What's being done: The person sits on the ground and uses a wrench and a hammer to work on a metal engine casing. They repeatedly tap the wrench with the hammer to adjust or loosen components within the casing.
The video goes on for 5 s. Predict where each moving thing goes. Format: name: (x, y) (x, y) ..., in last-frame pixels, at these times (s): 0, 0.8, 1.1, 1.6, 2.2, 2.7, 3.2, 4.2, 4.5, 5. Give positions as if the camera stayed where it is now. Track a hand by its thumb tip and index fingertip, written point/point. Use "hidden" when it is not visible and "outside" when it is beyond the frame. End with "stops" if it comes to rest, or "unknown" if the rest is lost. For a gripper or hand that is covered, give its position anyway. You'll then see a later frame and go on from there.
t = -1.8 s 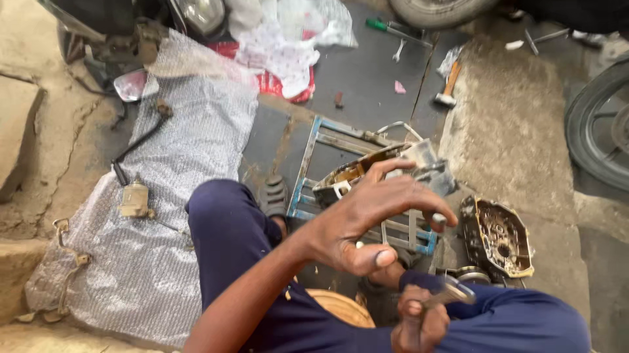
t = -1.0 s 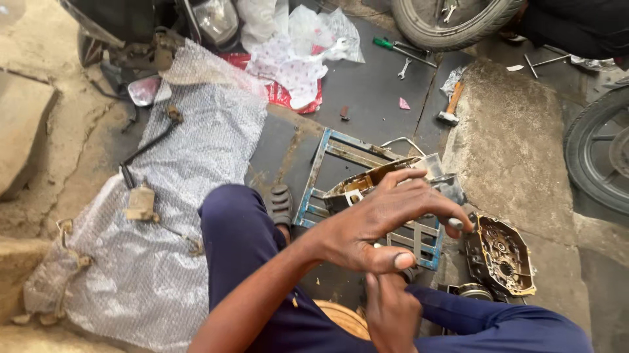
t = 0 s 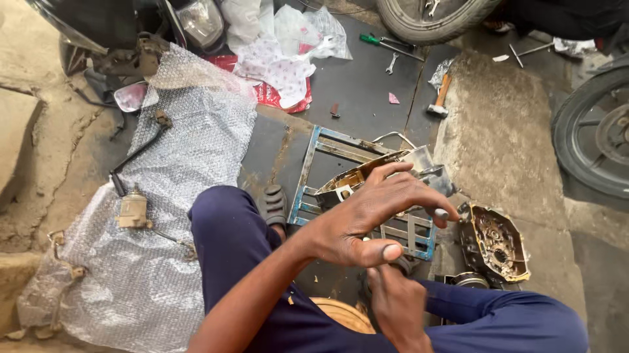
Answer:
metal engine casing half with two long studs: (385, 179) (393, 182) (408, 174) (404, 170) (390, 186) (381, 194) (377, 198) (373, 200) stops
large steel open-ended wrench: hidden hidden (452, 301) (441, 304) (429, 291) (434, 294) (413, 277) (377, 247) (400, 258) (407, 277)
left hand: (402, 247)/(445, 216) (405, 245)/(438, 211) (415, 236)/(409, 176) (411, 242)/(405, 179) (403, 249)/(402, 193) (396, 255)/(397, 203) (387, 250)/(386, 203) (379, 250)/(380, 206) (377, 248)/(376, 203) (373, 250)/(372, 206)
right hand: (375, 274)/(375, 273) (381, 276)/(376, 276) (411, 280)/(401, 286) (392, 275)/(397, 272) (395, 279)/(393, 278) (395, 276)/(388, 280) (379, 270)/(373, 267) (381, 265)/(379, 261) (381, 262)/(378, 263) (379, 264)/(377, 266)

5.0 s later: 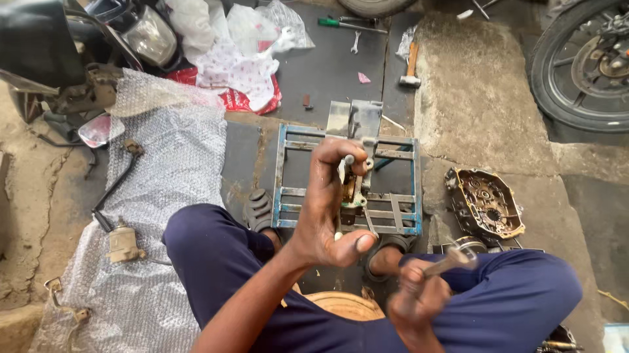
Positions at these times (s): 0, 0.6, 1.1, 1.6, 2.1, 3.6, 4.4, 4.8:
metal engine casing half with two long studs: (354, 157) (360, 173) (394, 165) (363, 202) (325, 202) (344, 147) (342, 135) (343, 136)
large steel open-ended wrench: (440, 266) (454, 187) (472, 196) (444, 176) (412, 132) (400, 210) (411, 178) (479, 229)
left hand: (374, 239)/(356, 162) (358, 258)/(380, 176) (429, 202)/(395, 150) (411, 219)/(350, 181) (352, 205)/(327, 151) (321, 199)/(307, 135) (325, 178)/(308, 117) (328, 180)/(309, 116)
right hand: (393, 255)/(391, 258) (446, 209)/(429, 221) (453, 212)/(432, 221) (431, 187)/(407, 194) (401, 144)/(379, 156) (411, 226)/(406, 229) (410, 189)/(407, 196) (406, 189)/(406, 195)

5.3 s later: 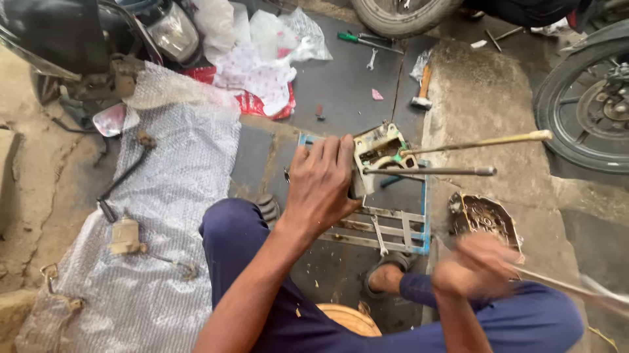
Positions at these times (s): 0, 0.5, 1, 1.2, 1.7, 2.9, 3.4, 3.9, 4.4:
metal engine casing half with two long studs: (374, 160) (377, 164) (377, 164) (380, 163) (375, 168) (373, 169) (368, 171) (356, 173) (353, 172)
large steel open-ended wrench: (550, 282) (543, 289) (513, 275) (502, 269) (498, 264) (468, 259) (470, 223) (471, 188) hidden
left hand: (356, 198)/(348, 137) (357, 205)/(350, 142) (355, 205)/(350, 144) (355, 203)/(352, 143) (353, 206)/(348, 147) (347, 213)/(343, 151) (340, 213)/(340, 150) (326, 210)/(325, 149) (324, 211)/(325, 147)
right hand: (447, 217)/(437, 228) (432, 223)/(424, 228) (419, 222)/(415, 228) (417, 237)/(416, 232) (419, 219)/(416, 228) (423, 222)/(426, 224) (451, 230)/(448, 235) (469, 205)/(454, 214) (457, 201)/(449, 218)

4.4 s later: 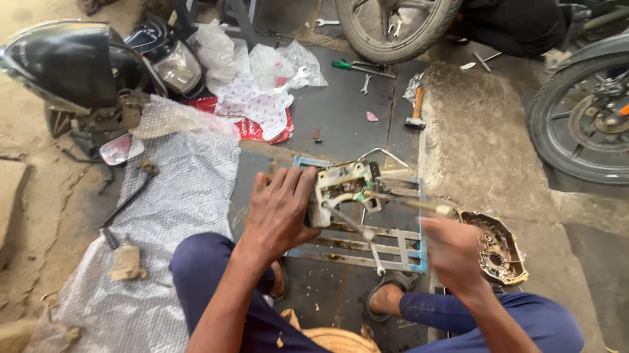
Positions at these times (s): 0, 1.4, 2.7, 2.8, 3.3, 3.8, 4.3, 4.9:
metal engine casing half with two long studs: (342, 192) (345, 191) (342, 192) (341, 193) (340, 230) (316, 232) (319, 228) (334, 223)
large steel open-ended wrench: hidden hidden (433, 222) (452, 221) (421, 245) (409, 257) (414, 234) (414, 234)
flat metal scraper blade: (403, 249) (403, 249) (403, 249) (403, 249) (403, 249) (403, 249) (400, 248) (353, 191)
left hand: (316, 231)/(313, 169) (318, 234)/(313, 174) (317, 234)/(308, 175) (314, 234)/(307, 175) (301, 270)/(304, 201) (278, 275)/(280, 207) (281, 264)/(288, 200) (307, 256)/(303, 196)
right hand: (447, 217)/(441, 234) (424, 242)/(420, 254) (425, 236)/(413, 249) (437, 234)/(424, 245) (414, 250)/(406, 260) (398, 269)/(402, 287) (399, 253)/(410, 251) (386, 201)/(377, 185)

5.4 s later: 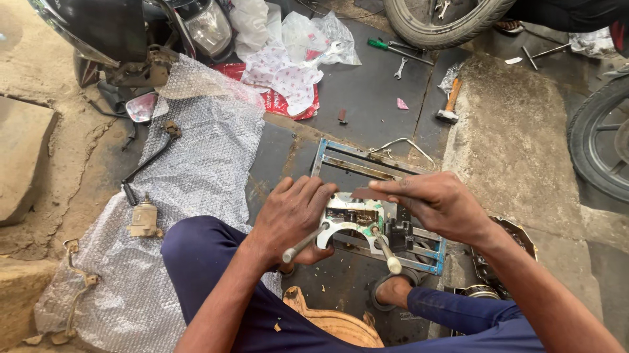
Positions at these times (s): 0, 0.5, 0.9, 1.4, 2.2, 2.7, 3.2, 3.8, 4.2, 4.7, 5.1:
flat metal scraper blade: (378, 195) (369, 197) (369, 204) (375, 205) (368, 206) (370, 221) (380, 235) (383, 238) (381, 233) (390, 231) (384, 235)
right hand: (395, 202)/(375, 186) (393, 203)/(369, 188) (395, 213)/(370, 196) (398, 207)/(379, 196) (393, 214)/(370, 202) (390, 225)/(368, 210) (386, 242)/(382, 221) (389, 244)/(385, 221) (386, 247)/(381, 222) (394, 245)/(393, 216) (392, 252)/(386, 216)

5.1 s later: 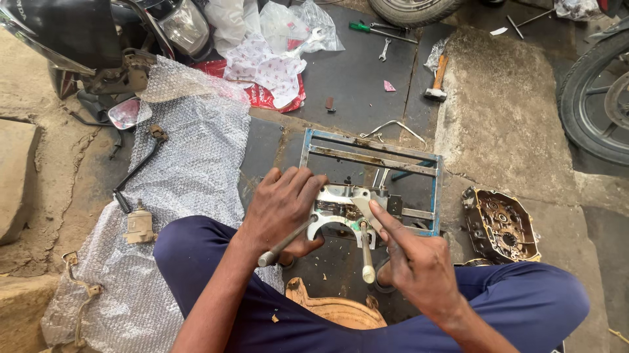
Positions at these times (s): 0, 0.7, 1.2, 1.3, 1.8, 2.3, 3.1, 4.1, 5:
metal engine casing half with two long studs: (346, 212) (347, 215) (347, 211) (346, 208) (344, 202) (343, 202) (343, 201) (342, 206) (339, 231)
flat metal scraper blade: (369, 212) (364, 216) (362, 215) (365, 204) (370, 194) (365, 189) (368, 191) (372, 204) (357, 210)
left hand: (319, 237)/(321, 181) (318, 240)/(321, 182) (321, 233)/(320, 180) (321, 233)/(319, 180) (320, 228)/(316, 173) (320, 224)/(316, 171) (324, 228)/(305, 180) (330, 240)/(303, 194) (351, 280)/(304, 230)
right hand: (387, 235)/(377, 196) (383, 235)/(371, 204) (384, 236)/(367, 203) (385, 227)/(369, 196) (395, 218)/(374, 185) (395, 218)/(372, 184) (386, 225)/(373, 187) (371, 235)/(386, 196) (360, 236)/(368, 201)

